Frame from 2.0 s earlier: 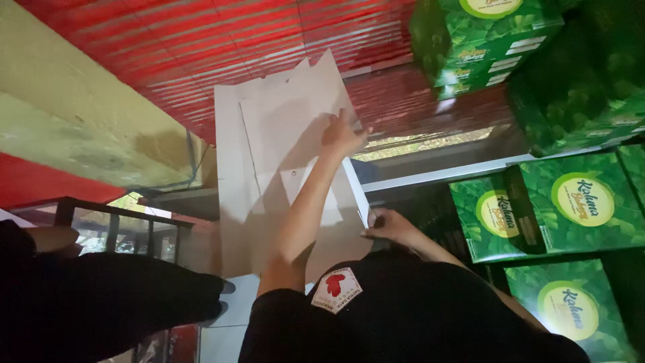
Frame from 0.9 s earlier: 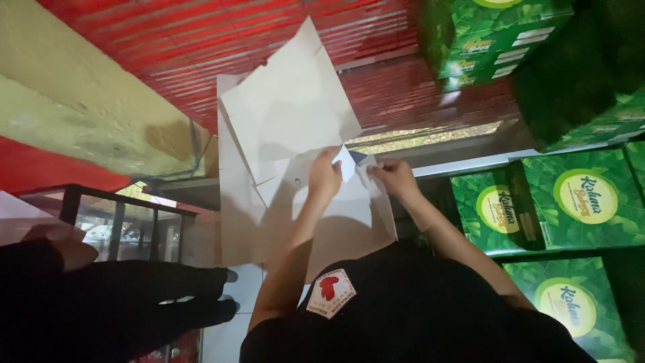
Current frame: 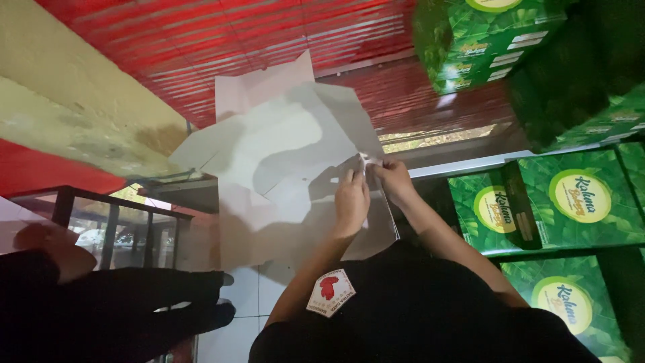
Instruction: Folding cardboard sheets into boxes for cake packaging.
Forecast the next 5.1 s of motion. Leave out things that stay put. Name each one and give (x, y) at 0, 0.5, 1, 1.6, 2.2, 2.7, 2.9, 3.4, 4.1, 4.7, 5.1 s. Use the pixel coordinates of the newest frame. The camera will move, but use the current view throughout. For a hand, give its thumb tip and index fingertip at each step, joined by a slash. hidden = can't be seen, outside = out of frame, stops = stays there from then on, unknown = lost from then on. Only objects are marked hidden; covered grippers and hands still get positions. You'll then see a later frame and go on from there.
green Kaluna Bakery cardboard box blank with white inside: (307, 176) (308, 177) (309, 180) (310, 174) (317, 170) (307, 188) (296, 191) (321, 187) (314, 165) (310, 173) (313, 170)
left hand: (363, 183)/(362, 172) (367, 185)/(365, 174) (370, 187)/(368, 167) (364, 166)/(360, 167) (373, 173)/(371, 173) (354, 165)/(331, 138) (358, 178)/(340, 158) (306, 169)/(301, 159) (356, 166)/(352, 169) (370, 171)/(363, 173) (347, 173)/(333, 143)
right hand: (370, 166)/(371, 168) (372, 165)/(378, 171) (375, 170)/(376, 169) (374, 168)/(375, 170) (384, 151)/(384, 140) (377, 155)/(372, 154) (374, 166)/(369, 162) (376, 141)/(386, 144) (361, 153)/(372, 155) (374, 161)/(377, 153) (360, 173)/(367, 166)

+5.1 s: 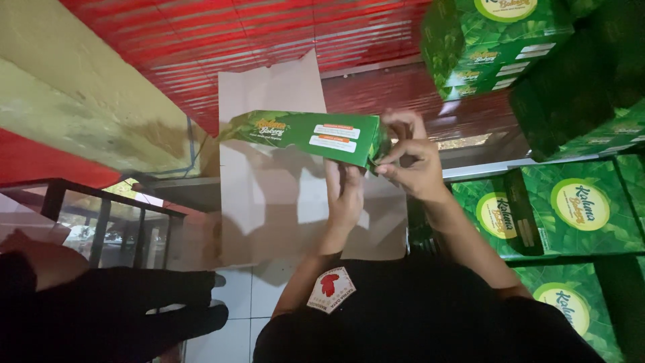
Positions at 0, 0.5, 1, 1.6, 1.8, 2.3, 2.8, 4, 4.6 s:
green Kaluna Bakery cardboard box blank with white inside: (321, 166) (323, 177) (343, 168) (353, 179) (360, 174) (367, 173) (380, 168) (360, 158) (367, 161)
left hand: (354, 171)/(340, 141) (343, 152)/(287, 147) (292, 148)/(275, 136) (302, 172)/(316, 153) (312, 163)/(318, 157) (345, 169)/(341, 168) (349, 170)/(343, 168) (310, 186)/(301, 172) (324, 192)/(322, 176)
right hand: (370, 170)/(376, 163) (369, 181)/(380, 168) (460, 106)/(468, 116) (370, 183)/(372, 180) (373, 159)/(376, 148) (364, 182)/(364, 169) (358, 176)/(364, 164) (331, 180)/(330, 167) (323, 181)/(324, 162)

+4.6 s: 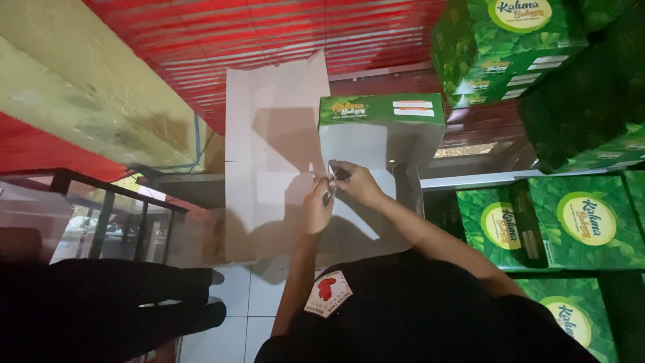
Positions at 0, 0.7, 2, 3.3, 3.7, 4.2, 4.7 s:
green Kaluna Bakery cardboard box blank with white inside: (375, 166) (370, 170) (378, 172) (370, 175) (346, 145) stops
left hand: (330, 195)/(330, 179) (320, 180)/(321, 182) (330, 180)/(330, 182) (332, 202)/(329, 197) (328, 203)/(320, 197) (332, 210)/(330, 210) (340, 208)/(328, 200)
right hand: (330, 185)/(332, 165) (336, 186)/(331, 177) (343, 191)/(338, 176) (338, 206)/(339, 199) (352, 225)/(348, 223) (358, 205)/(361, 203) (351, 213)/(350, 213)

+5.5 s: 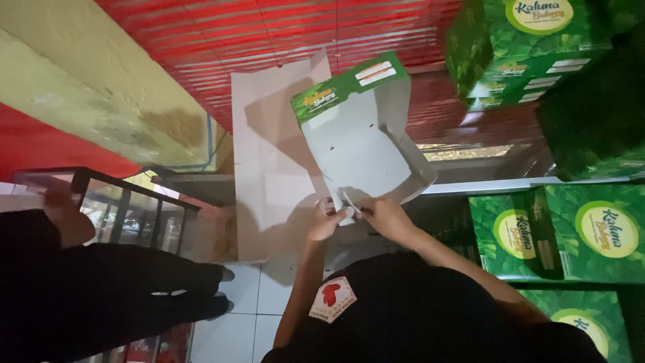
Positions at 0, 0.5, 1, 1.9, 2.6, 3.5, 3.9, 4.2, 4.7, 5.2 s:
green Kaluna Bakery cardboard box blank with white inside: (360, 141) (358, 140) (363, 137) (349, 137) (358, 166) (356, 173) (359, 171) stops
left hand: (348, 210)/(335, 200) (345, 202)/(332, 198) (340, 213)/(335, 209) (330, 183)/(298, 164) (309, 161)/(311, 147) (333, 188)/(318, 186) (326, 188)/(310, 186) (332, 188)/(314, 183) (338, 200)/(320, 196) (341, 202)/(328, 202)
right hand: (362, 213)/(362, 208) (360, 213)/(359, 208) (351, 213)/(351, 210) (379, 128)/(404, 98) (400, 141)/(390, 129) (400, 170)/(405, 156) (401, 166)/(409, 152) (405, 171)/(413, 153) (400, 179)/(409, 167) (402, 183)/(414, 180)

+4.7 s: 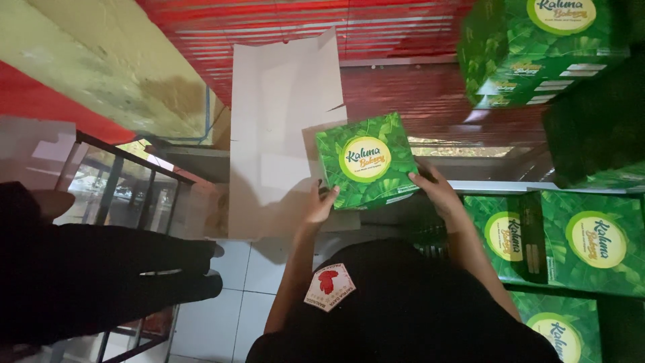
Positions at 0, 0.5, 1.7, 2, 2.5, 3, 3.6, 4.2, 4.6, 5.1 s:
green Kaluna Bakery cardboard box blank with white inside: (367, 161) (367, 159) (400, 149) (433, 109) hidden hidden (565, 20) stops
flat white cardboard box blank: (287, 136) (287, 136) (287, 136) (287, 136) (296, 137) (294, 134) (289, 133) (282, 135) (255, 127) (348, 138)
left hand: (340, 187)/(322, 182) (343, 189)/(329, 188) (373, 199)/(351, 174) (346, 193)/(326, 168) (335, 230)/(332, 191) (324, 232)/(328, 197) (324, 212)/(326, 203) (298, 197)/(297, 184) (281, 198)/(277, 199) (358, 228)/(370, 219)
right hand: (406, 171)/(416, 159) (407, 175)/(418, 173) (427, 179)/(418, 179) (478, 146)/(467, 136) unknown

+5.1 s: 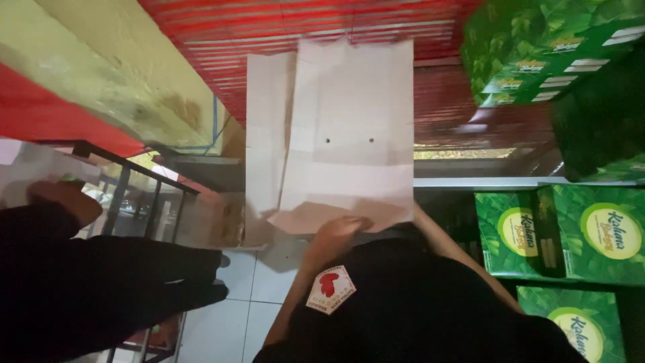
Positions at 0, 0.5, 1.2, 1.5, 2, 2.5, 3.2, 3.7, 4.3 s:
flat white cardboard box blank: (350, 141) (348, 141) (348, 147) (346, 145) (346, 144) (344, 148) (343, 147) (344, 154) (346, 156)
left hand: (361, 232)/(373, 223) (394, 229)/(388, 222) (391, 213)/(380, 222) (391, 210)/(380, 220) (393, 203)/(383, 214) (400, 209)/(390, 216) (387, 224)/(387, 207) (402, 149)/(387, 143) (409, 144)/(386, 121)
right hand: (389, 187)/(390, 187) (406, 198)/(404, 195) (397, 212)/(399, 216) (395, 205)/(397, 208) (394, 206)/(394, 208) (397, 212)/(400, 216) (386, 219)/(395, 219) (393, 229)/(393, 226) (395, 245)/(402, 240)

